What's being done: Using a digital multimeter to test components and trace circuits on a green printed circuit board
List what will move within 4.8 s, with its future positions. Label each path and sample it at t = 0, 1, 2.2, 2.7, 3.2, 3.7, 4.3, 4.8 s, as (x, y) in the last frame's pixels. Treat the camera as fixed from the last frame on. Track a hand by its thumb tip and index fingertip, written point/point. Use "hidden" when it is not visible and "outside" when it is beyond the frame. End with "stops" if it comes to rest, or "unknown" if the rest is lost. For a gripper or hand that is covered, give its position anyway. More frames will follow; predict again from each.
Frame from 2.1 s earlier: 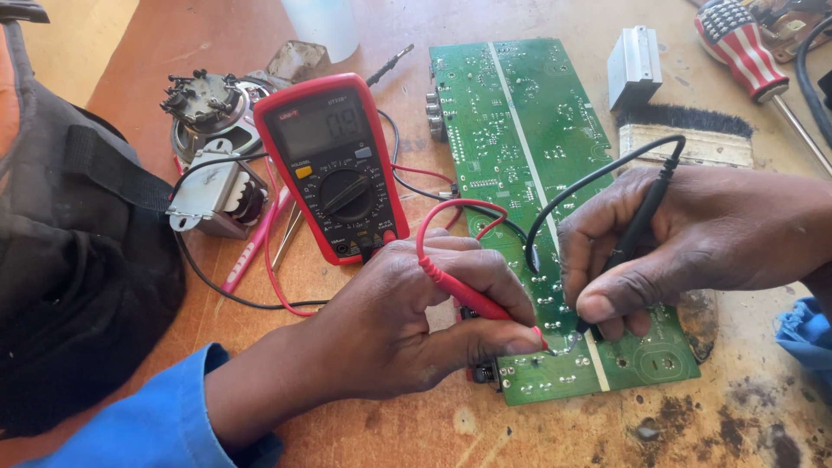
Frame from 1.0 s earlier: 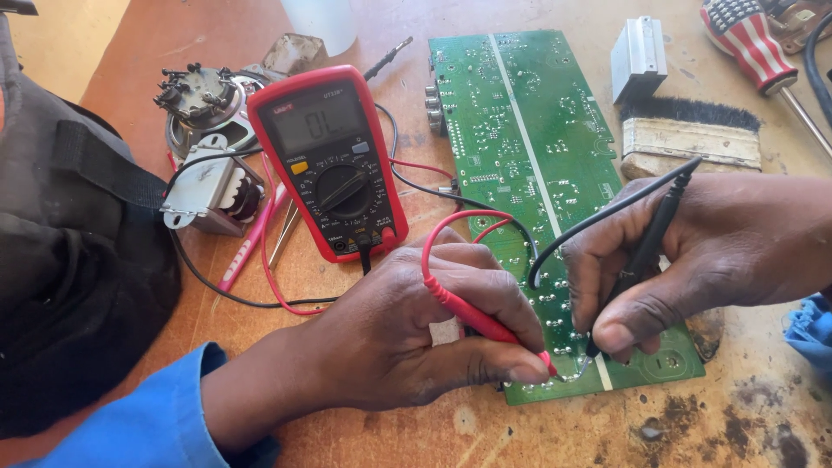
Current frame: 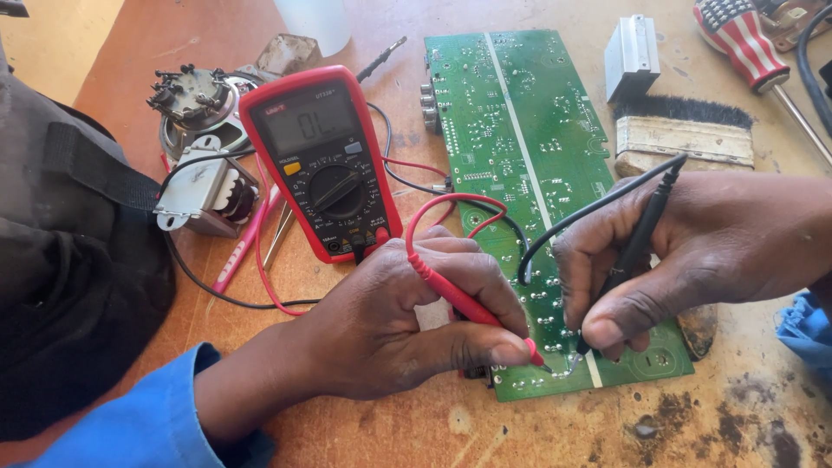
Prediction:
red multimeter probe: (471, 309) (452, 258) (444, 246) (435, 241) (394, 231) (416, 239) (448, 249) (446, 248)
black multimeter probe: (632, 254) (648, 174) (624, 175) (631, 177) (644, 136) (654, 182) (650, 177) (650, 176)
left hand: (526, 359)/(526, 341) (507, 275)/(502, 273) (503, 263)/(494, 265) (488, 250)/(488, 251) (453, 219)/(446, 253) (474, 239)/(467, 241) (494, 257)/(495, 242) (489, 252)/(496, 245)
right hand: (592, 342)/(588, 340) (573, 227)/(586, 246) (551, 225)/(574, 249) (557, 221)/(575, 251) (574, 179)/(552, 175) (563, 229)/(563, 240) stops

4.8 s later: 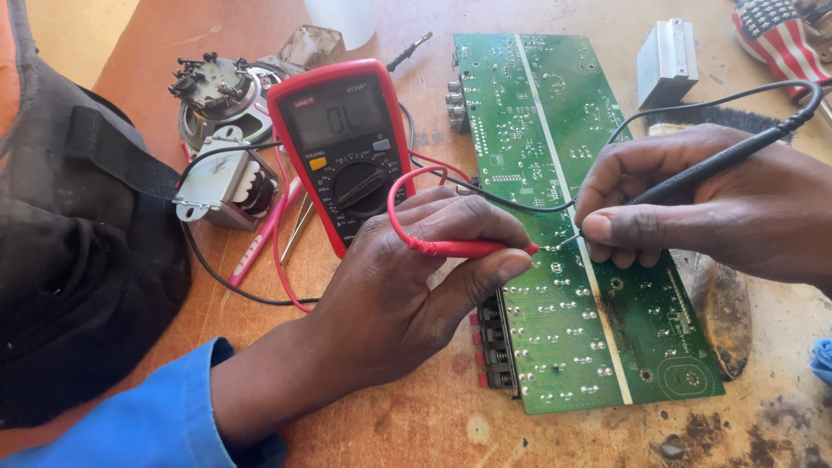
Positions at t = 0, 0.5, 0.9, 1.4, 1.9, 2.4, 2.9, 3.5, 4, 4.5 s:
red multimeter probe: (473, 248) (473, 248) (471, 246) (469, 248) (470, 250) (465, 243) (458, 260) (458, 259) (459, 255) (467, 253)
black multimeter probe: (681, 183) (682, 185) (680, 186) (678, 186) (678, 185) (678, 184) (663, 241) (661, 237) stops
left hand: (521, 255)/(525, 248) (521, 257)/(524, 253) (517, 254)/(521, 255) (515, 254)/(519, 257) (517, 257)/(517, 258) (517, 263)/(514, 250) (518, 300)/(508, 294) (520, 299)/(511, 296) (522, 297)/(510, 295) (522, 291)/(512, 289)
right hand: (584, 229)/(581, 242) (582, 234)/(584, 245) (584, 233)/(586, 243) (581, 234)/(585, 243) (578, 233)/(586, 243) (579, 228)/(586, 244) (574, 308)/(577, 310) (569, 304)/(573, 311) stops

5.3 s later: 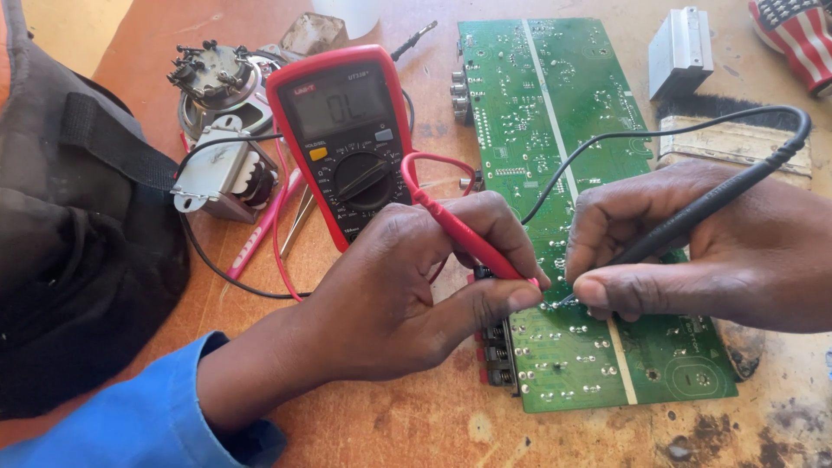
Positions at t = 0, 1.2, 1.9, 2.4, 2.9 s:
red multimeter probe: (476, 247) (494, 285) (515, 322) (517, 322) (444, 202)
black multimeter probe: (673, 230) (677, 271) (693, 288) (683, 285) (731, 164)
left hand: (539, 292)/(526, 284) (545, 343)/(537, 331) (565, 389)/(560, 369) (569, 380)/(565, 370) (511, 222)/(510, 209)
right hand: (574, 297)/(583, 304) (582, 356)/(600, 359) (609, 378)/(633, 376) (603, 378)/(624, 373) (624, 211)/(626, 201)

